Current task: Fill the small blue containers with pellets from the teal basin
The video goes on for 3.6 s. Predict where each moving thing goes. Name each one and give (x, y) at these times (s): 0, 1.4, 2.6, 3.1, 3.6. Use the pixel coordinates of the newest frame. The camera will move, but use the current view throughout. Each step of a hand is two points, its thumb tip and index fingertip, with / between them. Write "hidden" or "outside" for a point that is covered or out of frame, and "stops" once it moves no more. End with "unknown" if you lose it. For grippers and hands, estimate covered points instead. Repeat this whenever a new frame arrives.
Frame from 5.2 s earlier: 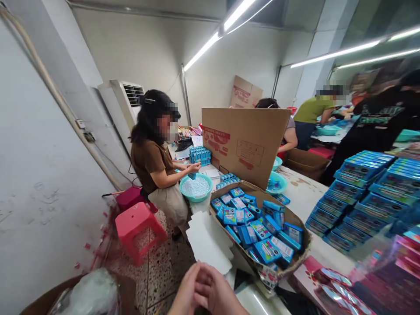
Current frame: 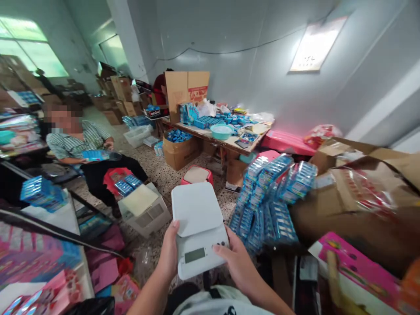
white digital scale with dark buttons: (199, 227) (145, 171) hidden hidden hidden
left hand: (181, 219)/(190, 217) (134, 187)/(132, 192) unknown

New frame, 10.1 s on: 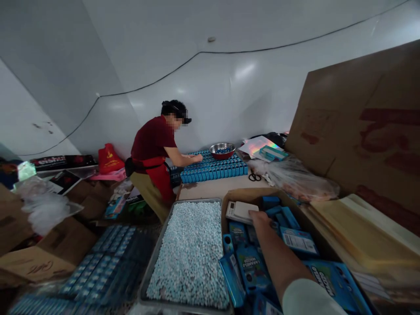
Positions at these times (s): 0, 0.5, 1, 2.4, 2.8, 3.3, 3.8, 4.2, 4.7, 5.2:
white digital scale with three outlined buttons: (241, 212) (265, 197) hidden hidden hidden hidden hidden hidden outside outside
right hand: (251, 209)/(254, 210) (279, 195)/(289, 186) unknown

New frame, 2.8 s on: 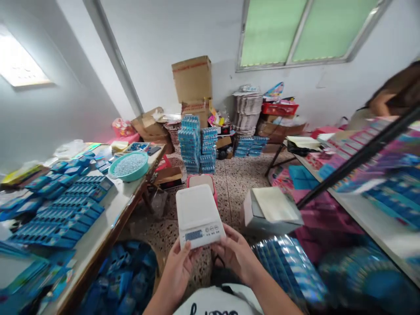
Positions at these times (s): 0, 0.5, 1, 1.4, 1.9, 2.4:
white digital scale with three outlined buttons: (199, 216) (192, 165) (183, 157) (147, 175) (120, 198) (120, 197)
left hand: (191, 242)/(189, 231) (187, 180)/(183, 177) unknown
right hand: (221, 238)/(217, 226) (208, 167)/(206, 168) (191, 159)/(192, 162) (156, 170)/(156, 176) unknown

